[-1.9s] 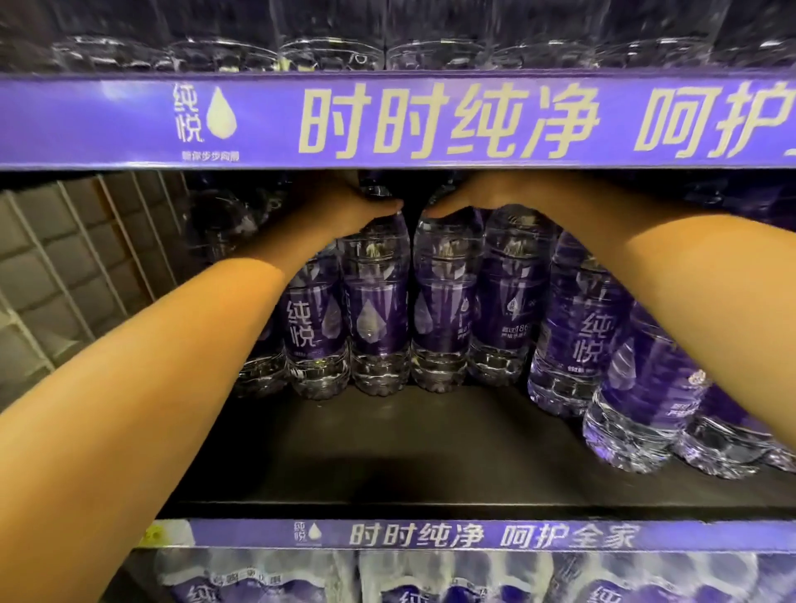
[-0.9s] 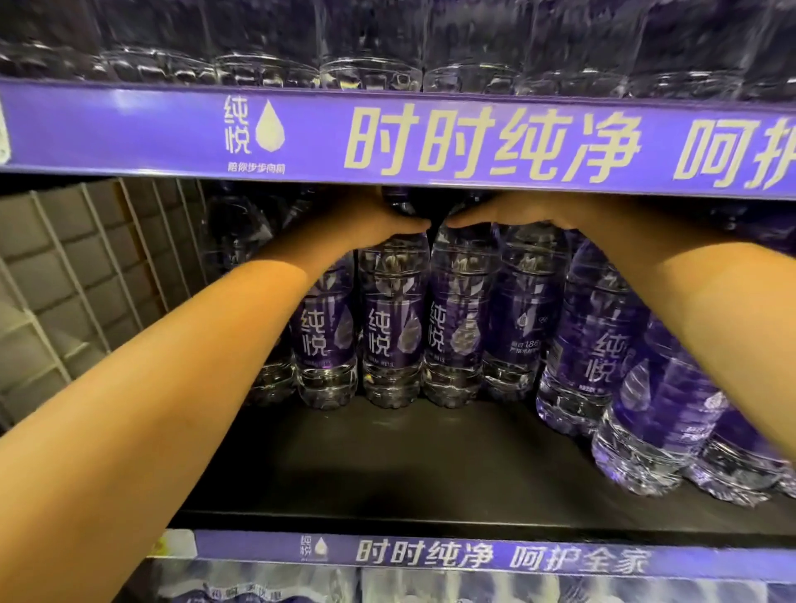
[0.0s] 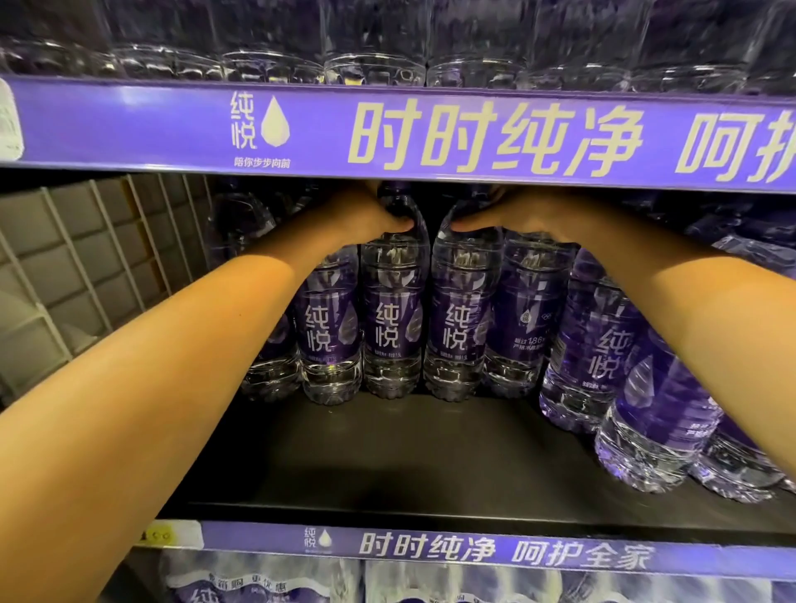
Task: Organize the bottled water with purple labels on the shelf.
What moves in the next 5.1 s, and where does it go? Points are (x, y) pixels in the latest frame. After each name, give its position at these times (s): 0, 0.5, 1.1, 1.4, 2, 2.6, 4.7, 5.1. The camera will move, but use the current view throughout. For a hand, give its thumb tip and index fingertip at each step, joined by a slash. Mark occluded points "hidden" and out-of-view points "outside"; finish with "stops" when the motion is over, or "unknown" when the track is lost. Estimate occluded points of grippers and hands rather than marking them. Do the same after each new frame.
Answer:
left hand: (414, 221)/(389, 204) (416, 220)/(399, 187) (250, 190)/(217, 155) (264, 249)/(252, 219) (259, 251)/(250, 218) (387, 233)/(365, 186) (493, 223)/(494, 155) (493, 224)/(488, 167)
right hand: (445, 223)/(473, 201) (448, 225)/(473, 204) (309, 214)/(333, 153) (295, 261)/(326, 209) (298, 258)/(326, 173) (429, 227)/(444, 204) unknown

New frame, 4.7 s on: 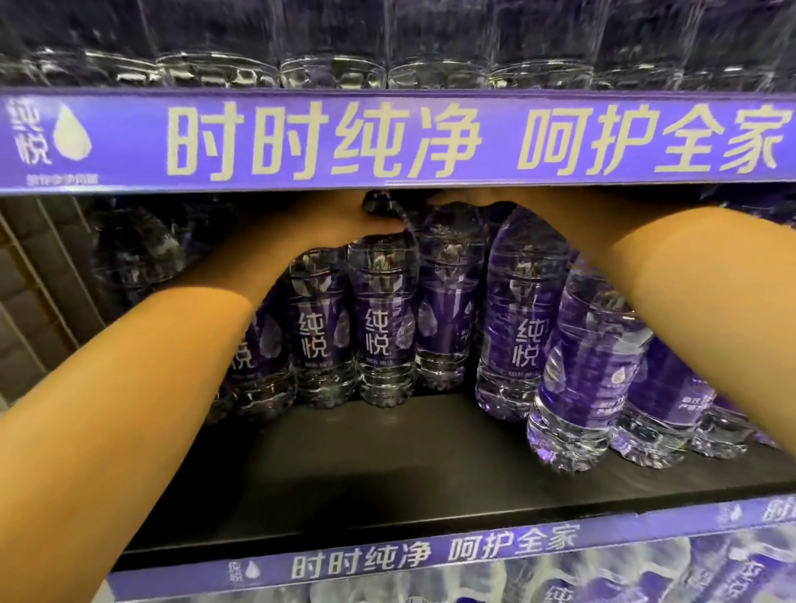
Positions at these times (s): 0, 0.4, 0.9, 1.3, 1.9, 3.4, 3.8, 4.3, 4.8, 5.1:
purple-label water bottle: (383, 307) (386, 303) (385, 301) (387, 303) (389, 302) (338, 292) stops
purple-label water bottle: hidden hidden hidden (452, 302) (453, 303) (493, 303) stops
purple-label water bottle: (595, 352) (595, 352) (595, 352) (595, 352) (595, 352) (559, 339) (547, 344) (558, 346) (574, 347) (556, 345)
purple-label water bottle: (678, 363) (678, 363) (678, 363) (678, 363) (678, 363) (688, 343) (673, 345) stops
left hand: (404, 222)/(400, 153) (407, 223)/(399, 165) (404, 222)/(392, 161) (402, 225)/(388, 165) (404, 225)/(386, 155) (757, 281)/(655, 232) (712, 276)/(615, 257) (718, 290)/(627, 238) (706, 295)/(682, 248) (694, 282)/(607, 258)

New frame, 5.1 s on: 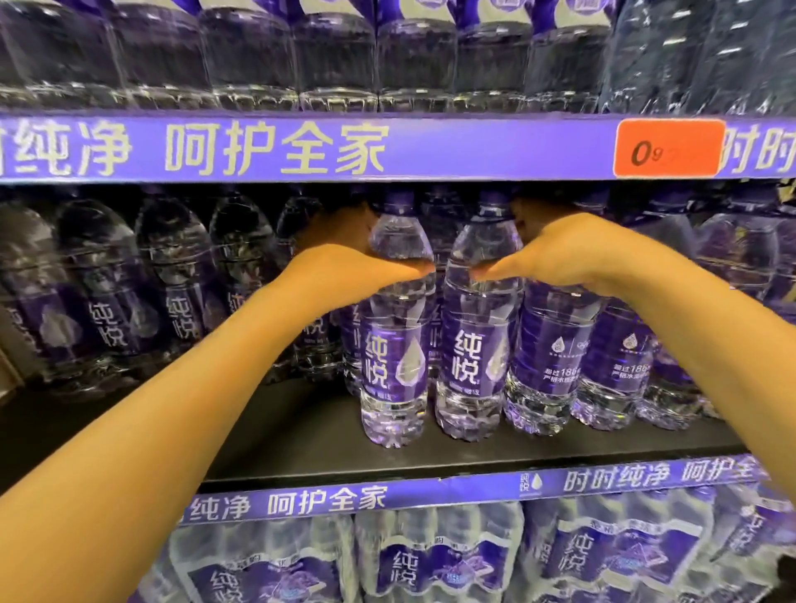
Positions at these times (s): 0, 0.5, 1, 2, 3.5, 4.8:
left hand: (439, 268)/(401, 249) (426, 268)/(394, 242) (419, 262)/(399, 220) (417, 263)/(385, 212) (632, 233)/(593, 247) (623, 253)/(605, 196)
right hand: (472, 278)/(522, 271) (453, 254)/(514, 237) (463, 260)/(506, 201) (464, 261)/(501, 201) (733, 246)/(741, 209) (663, 254)/(748, 256)

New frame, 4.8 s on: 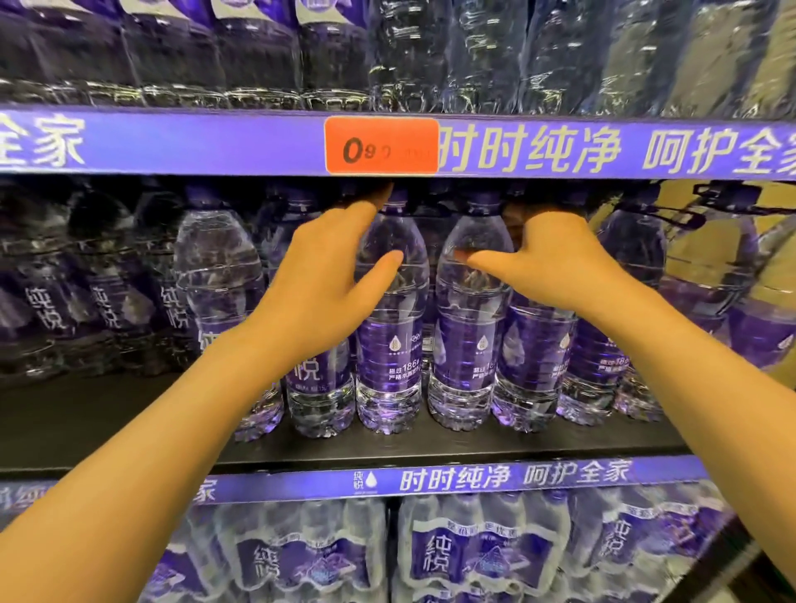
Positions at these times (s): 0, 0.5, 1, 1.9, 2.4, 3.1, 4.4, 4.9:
left hand: (395, 251)/(383, 195) (395, 249)/(359, 263) (430, 248)/(384, 241) (424, 250)/(377, 225) (422, 259)/(372, 226) (427, 263)/(370, 232) (432, 261)/(373, 237) (412, 255)/(376, 245)
right hand: (465, 254)/(531, 258) (442, 250)/(500, 236) (456, 259)/(518, 267) (446, 262)/(506, 253) (447, 268)/(514, 250) (445, 264)/(501, 235) (436, 259)/(496, 214) (438, 255)/(500, 234)

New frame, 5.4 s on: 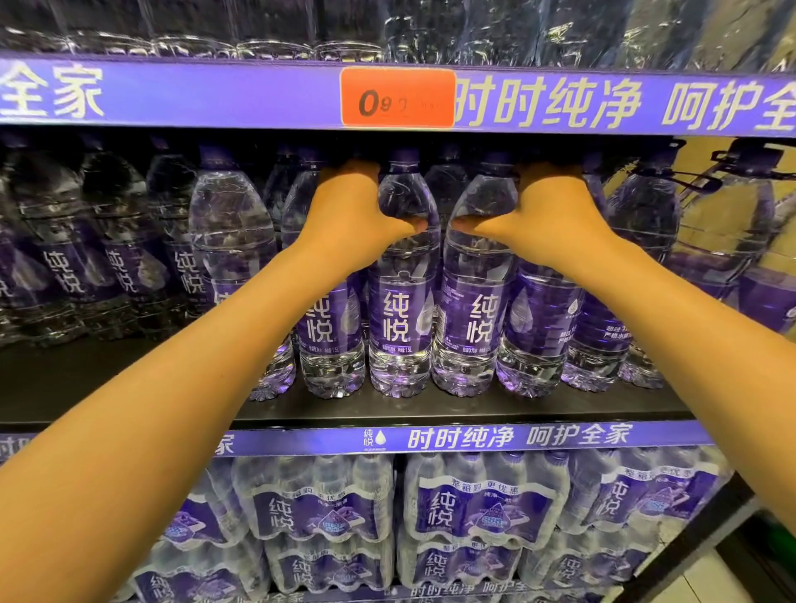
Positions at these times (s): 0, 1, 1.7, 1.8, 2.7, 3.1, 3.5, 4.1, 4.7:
left hand: (429, 218)/(384, 209) (457, 240)/(437, 221) (601, 240)/(551, 221) (603, 223)/(549, 220) (628, 216)/(565, 217) (614, 207)/(569, 209) (601, 213)/(578, 211) (633, 218)/(563, 213) (604, 214)/(564, 215)
right hand: (451, 216)/(511, 193) (529, 238)/(553, 211) (687, 258)/(701, 243) (666, 255)/(689, 238) (635, 222)/(703, 209) (611, 215)/(666, 214) (646, 218)/(719, 210) (638, 215)/(633, 221) (635, 211)/(676, 216)

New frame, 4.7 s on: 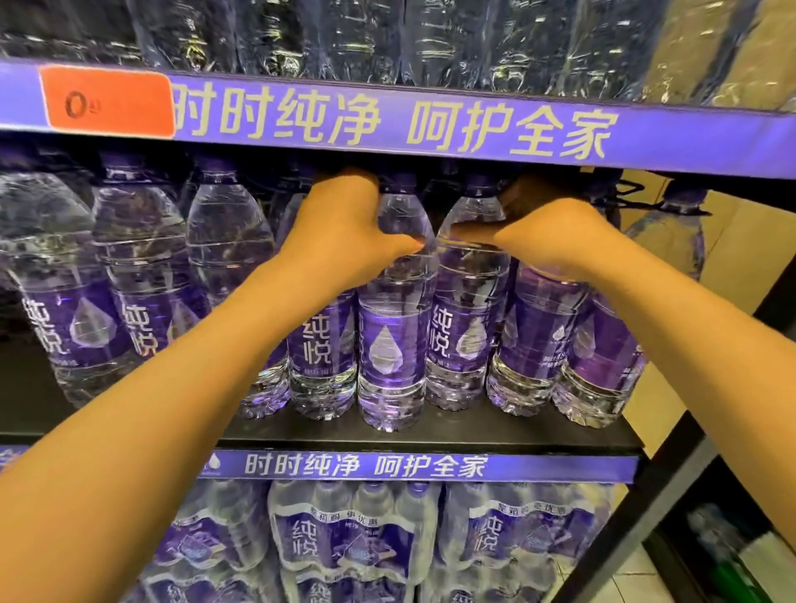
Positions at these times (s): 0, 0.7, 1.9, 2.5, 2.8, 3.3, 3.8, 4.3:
left hand: (423, 234)/(366, 233) (418, 232)/(367, 240) (427, 237)/(367, 240) (443, 239)/(371, 236) (431, 247)/(363, 236) (426, 248)/(376, 248) (502, 291)/(476, 271) (634, 227)/(601, 229)
right hand: (462, 233)/(506, 240) (446, 240)/(520, 248) (448, 238)/(510, 237) (450, 247)/(529, 247) (473, 252)/(550, 254) (476, 251)/(557, 251) (616, 281)/(634, 249) (648, 249)/(708, 221)

